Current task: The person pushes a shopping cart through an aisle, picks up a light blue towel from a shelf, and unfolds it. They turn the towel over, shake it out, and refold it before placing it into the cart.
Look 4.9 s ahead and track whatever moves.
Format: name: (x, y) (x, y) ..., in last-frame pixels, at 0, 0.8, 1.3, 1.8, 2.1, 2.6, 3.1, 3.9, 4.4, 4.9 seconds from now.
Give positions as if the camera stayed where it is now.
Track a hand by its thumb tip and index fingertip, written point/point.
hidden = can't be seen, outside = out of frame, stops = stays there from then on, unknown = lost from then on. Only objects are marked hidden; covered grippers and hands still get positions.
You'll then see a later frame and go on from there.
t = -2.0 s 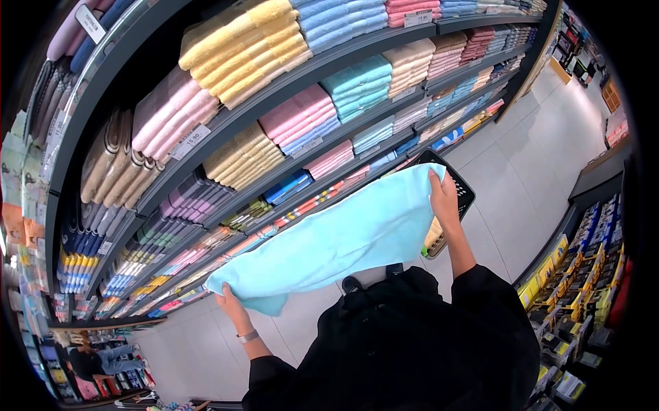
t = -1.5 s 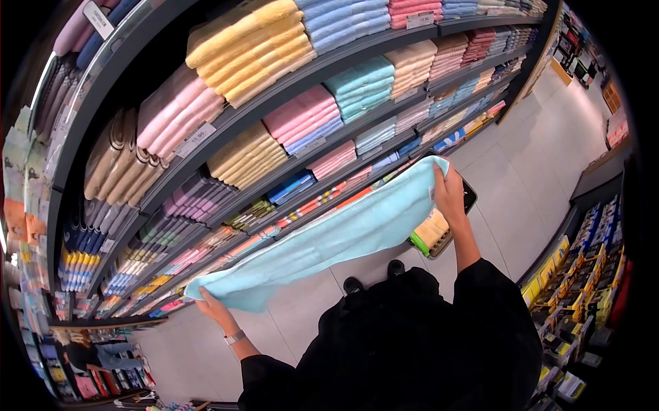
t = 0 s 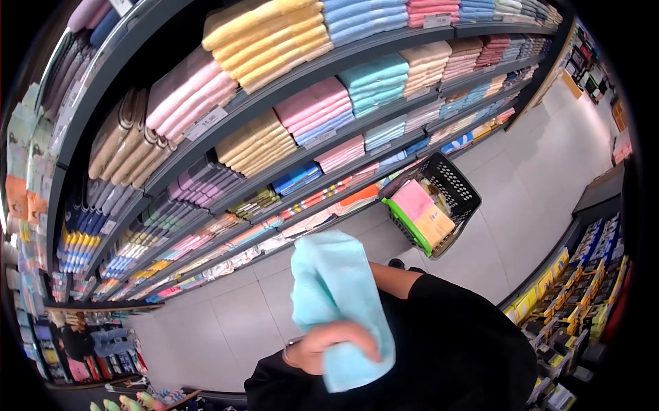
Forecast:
light blue towel: (338, 296) (341, 258) (305, 286) (304, 298) (315, 298) (370, 268) (369, 261) (323, 276) (330, 285) (308, 287)
left hand: (344, 365)/(366, 354) (305, 289)/(304, 281) (303, 302)/(299, 277) (301, 299)/(303, 284) (301, 295)/(312, 284) (323, 267)/(336, 259) (350, 278)/(342, 260) (325, 306)/(325, 293) (329, 307)/(328, 297) (287, 302)/(285, 287)
right hand: (307, 270)/(300, 262) (328, 226)/(331, 221) (280, 290)/(270, 276) (295, 274)/(281, 272) (317, 274)/(299, 274) (396, 256)/(378, 267) (375, 217)/(358, 231) (325, 233)/(316, 232) (327, 239)/(322, 238) (342, 227)/(329, 229)

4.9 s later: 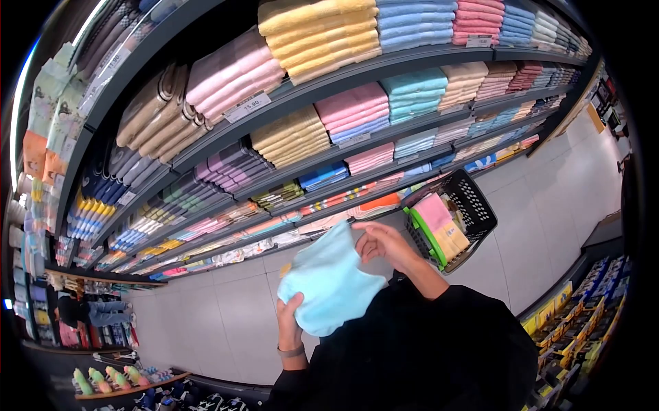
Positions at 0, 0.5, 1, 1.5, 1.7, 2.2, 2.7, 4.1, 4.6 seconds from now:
light blue towel: (329, 283) (330, 287) (339, 284) (366, 235) (377, 227) (360, 263) (335, 246) (368, 246) (371, 234)
left hand: (306, 295)/(305, 280) (306, 290)/(301, 275) (329, 290)/(326, 277) (324, 278)/(321, 269) (329, 280)/(324, 272) (342, 266)/(353, 256) (263, 272)/(268, 254) (400, 276)/(411, 256) (398, 284)/(402, 260)
right hand: (370, 228)/(357, 229) (355, 251)/(345, 248) (342, 261)/(338, 266) (384, 210)/(374, 206) (394, 214)/(382, 207) (371, 257)/(353, 245) (396, 207)/(388, 204) (388, 286)/(372, 278) (370, 259)/(360, 244)

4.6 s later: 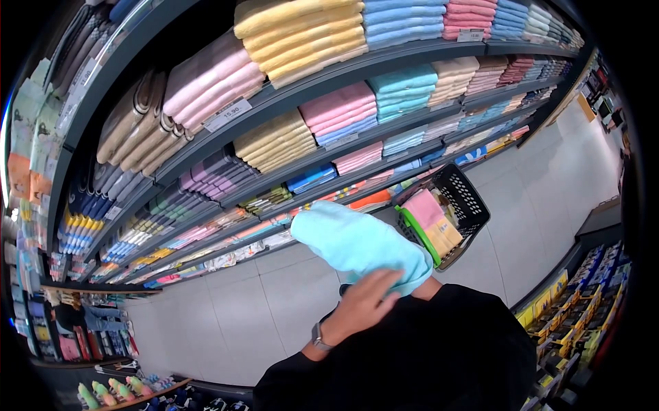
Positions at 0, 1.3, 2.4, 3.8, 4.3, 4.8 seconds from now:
light blue towel: (362, 245) (376, 264) (348, 279) (381, 241) (343, 253) (348, 254)
left hand: (391, 294)/(395, 270) (347, 291)/(349, 275) (302, 263)/(299, 248) (297, 272)/(301, 267) (271, 271)/(283, 257) (241, 312)/(257, 287)
right hand: (362, 271)/(351, 255) (359, 286)/(351, 255) (353, 297)/(341, 273) (395, 204)/(386, 183) (369, 238)/(354, 226) (395, 221)/(392, 197)

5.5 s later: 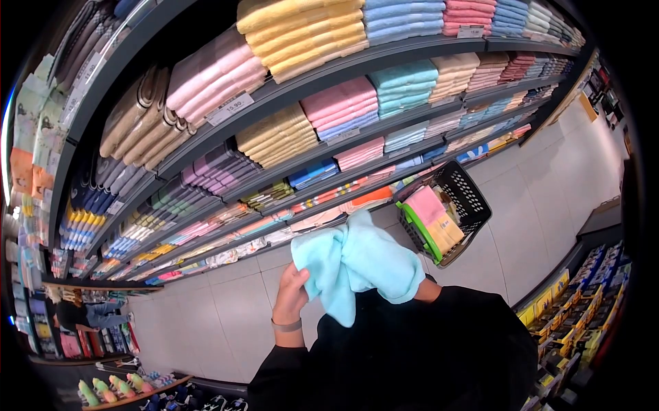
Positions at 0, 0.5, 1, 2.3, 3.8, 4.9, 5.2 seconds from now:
light blue towel: (355, 264) (361, 246) (342, 246) (360, 254) (356, 247) (332, 262) (306, 264)
left hand: (306, 268)/(314, 252) (314, 276)/(317, 260) (270, 266)/(278, 248) (295, 261)/(298, 242) (307, 268)/(306, 262) (304, 265)/(302, 258) (285, 266)/(279, 257)
right hand: (353, 259)/(346, 251) (363, 249)/(363, 217) (364, 249)/(364, 222) (357, 236)/(348, 224) (353, 229)/(359, 229) (369, 240)/(364, 239) (378, 229)/(370, 226)

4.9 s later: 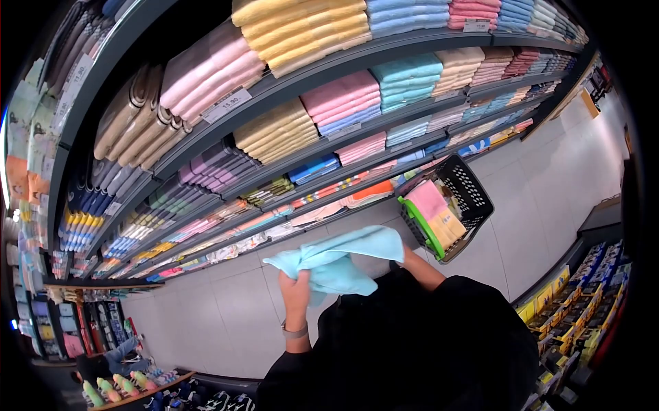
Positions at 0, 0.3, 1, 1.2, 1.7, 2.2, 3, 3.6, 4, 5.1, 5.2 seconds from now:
light blue towel: (335, 262) (307, 265) (302, 272) (303, 272) (336, 143) (293, 217) (341, 143) (331, 194) (341, 286) (308, 275) (309, 276)
left hand: (306, 266)/(304, 258) (286, 268)/(280, 258) (273, 277)/(266, 259) (273, 274)/(267, 258) (231, 260)/(234, 255) (247, 233)/(238, 213) (265, 227)/(266, 221) (221, 275)/(221, 264) (195, 257)/(192, 245) (270, 248)/(277, 242) (275, 249)/(279, 242)
right hand: (371, 238)/(367, 237) (381, 228)/(373, 224) (355, 265)/(342, 243) (360, 237)/(353, 230) (396, 36)/(382, 46) (196, 148)/(207, 140) outside (563, 43)/(531, 21) (585, 333)/(568, 296) (281, 232)/(282, 216) (283, 233)/(284, 216)

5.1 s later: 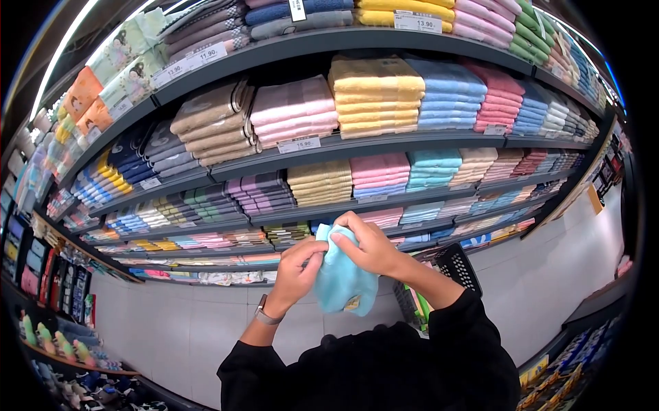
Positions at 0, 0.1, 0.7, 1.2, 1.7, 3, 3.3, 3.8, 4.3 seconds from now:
light blue towel: (342, 277) (342, 279) (333, 285) (330, 296) (334, 293) (349, 261) (366, 268) (361, 266) (345, 259)
left hand: (319, 252)/(326, 248) (321, 254)/(327, 249) (324, 261)/(321, 259) (316, 265)/(314, 264) (312, 266)/(314, 267) (354, 317)/(349, 297) (354, 317)/(362, 300) (353, 315)/(355, 311) (281, 275)/(278, 268)
right hand: (336, 238)/(337, 230) (337, 239)/(338, 230) (329, 247)/(328, 234) (327, 261)/(330, 256) (325, 266)/(332, 263) (370, 216)/(366, 216) (388, 203)/(381, 203) (377, 223)/(373, 219) (410, 205)/(406, 206)

